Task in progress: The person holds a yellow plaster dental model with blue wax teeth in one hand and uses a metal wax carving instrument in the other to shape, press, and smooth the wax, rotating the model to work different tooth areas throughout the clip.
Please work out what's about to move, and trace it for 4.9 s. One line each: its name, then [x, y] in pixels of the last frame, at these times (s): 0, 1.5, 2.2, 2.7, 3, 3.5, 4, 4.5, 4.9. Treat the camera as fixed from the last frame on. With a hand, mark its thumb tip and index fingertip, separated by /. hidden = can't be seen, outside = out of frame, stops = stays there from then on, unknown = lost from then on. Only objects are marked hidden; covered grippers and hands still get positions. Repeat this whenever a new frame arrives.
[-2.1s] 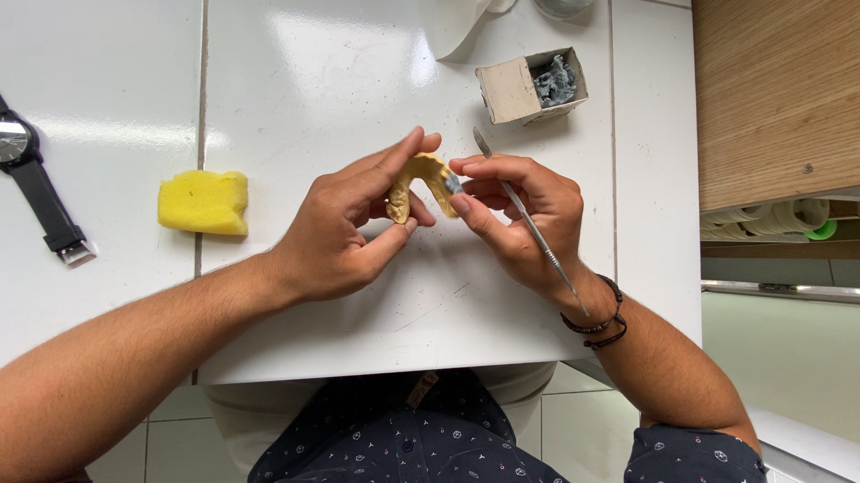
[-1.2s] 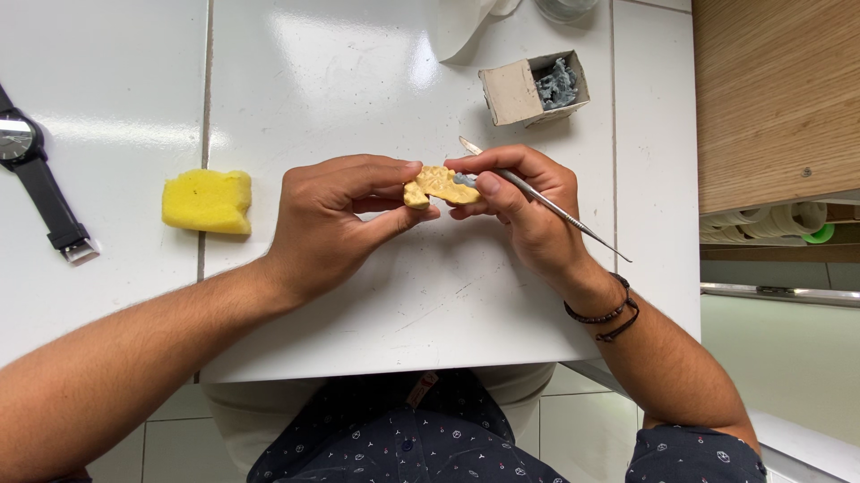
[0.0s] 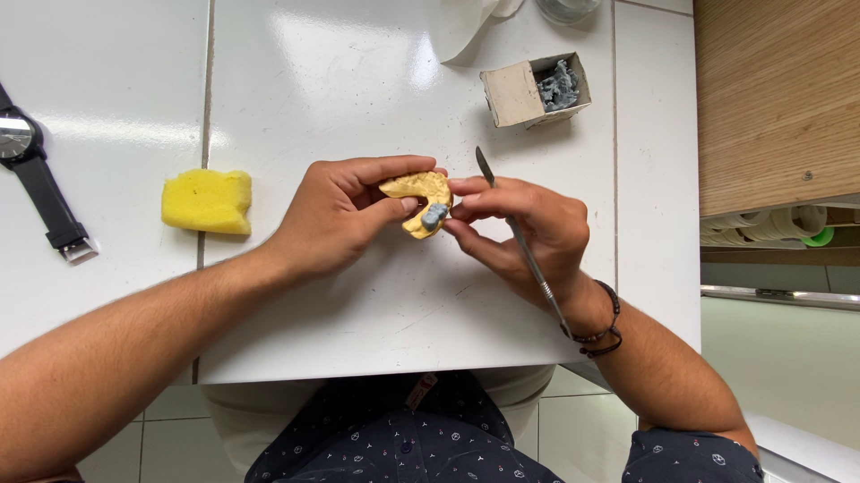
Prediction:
yellow plaster dental model with blue wax teeth: [427, 199] [437, 201] [431, 206] [426, 184] [414, 213] [411, 206] [441, 185] [438, 192] [433, 201]
metal wax carving instrument: [523, 244] [507, 261] [519, 245] [522, 257] [549, 247] [523, 247] [532, 221] [527, 229] [525, 236]
left hand: [413, 201]/[432, 162] [431, 249]/[439, 143] [436, 224]/[443, 189] [419, 191]/[448, 189] [397, 172]/[417, 253] [393, 155]/[436, 219] [431, 206]/[461, 152] [420, 204]/[448, 159] [408, 209]/[438, 162]
right hand: [450, 226]/[466, 194] [439, 236]/[457, 214] [450, 227]/[463, 192] [454, 228]/[458, 203] [499, 209]/[479, 185] [449, 218]/[460, 191] [467, 191]/[481, 180] [465, 198]/[478, 191] [463, 213]/[474, 198]

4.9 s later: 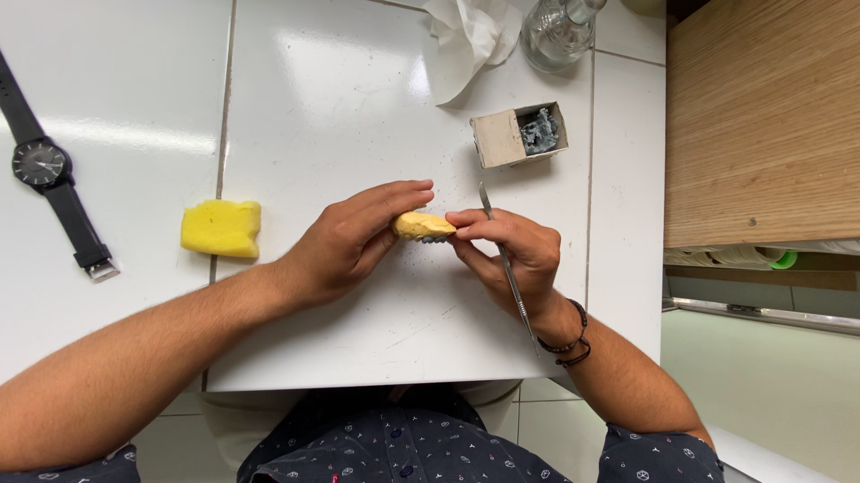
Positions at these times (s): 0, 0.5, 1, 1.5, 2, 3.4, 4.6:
yellow plaster dental model with blue wax teeth: [423, 227] [422, 227] [401, 227] [401, 239] [412, 255] [419, 273] [418, 272]
metal wax carving instrument: [505, 262] [508, 272] [513, 271] [544, 256] [529, 276] [525, 323] [524, 324]
left hand: [401, 232]/[430, 193] [400, 241]/[426, 189] [424, 277]/[422, 211] [430, 284]/[420, 235] [419, 305]/[419, 243] [404, 326]/[434, 264] [403, 326]/[434, 265]
right hand: [451, 237]/[461, 226] [449, 243]/[459, 227] [463, 234]/[456, 218] [541, 229]/[459, 238] [466, 269]/[467, 260] [444, 298]/[461, 297] [442, 299]/[460, 300]

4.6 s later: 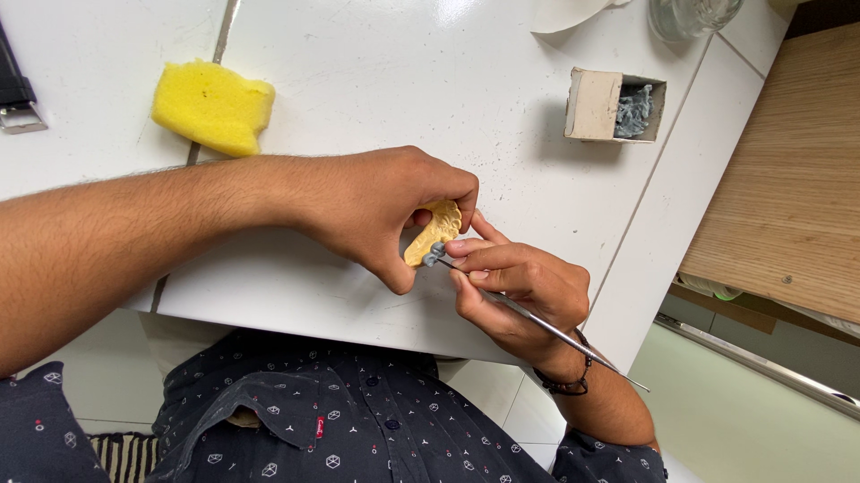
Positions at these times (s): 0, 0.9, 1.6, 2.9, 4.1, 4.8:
yellow plaster dental model with blue wax teeth: [435, 229] [451, 226] [447, 209] stops
metal wax carving instrument: [540, 322] [635, 303] [564, 289] [550, 303] stops
left hand: [403, 284]/[455, 226] [447, 278]/[461, 207] [446, 258]/[455, 190] [445, 255]/[453, 187] stops
right hand: [454, 267]/[478, 277] [586, 254]/[552, 216] [485, 248]/[499, 241] [477, 245]/[500, 254] stops

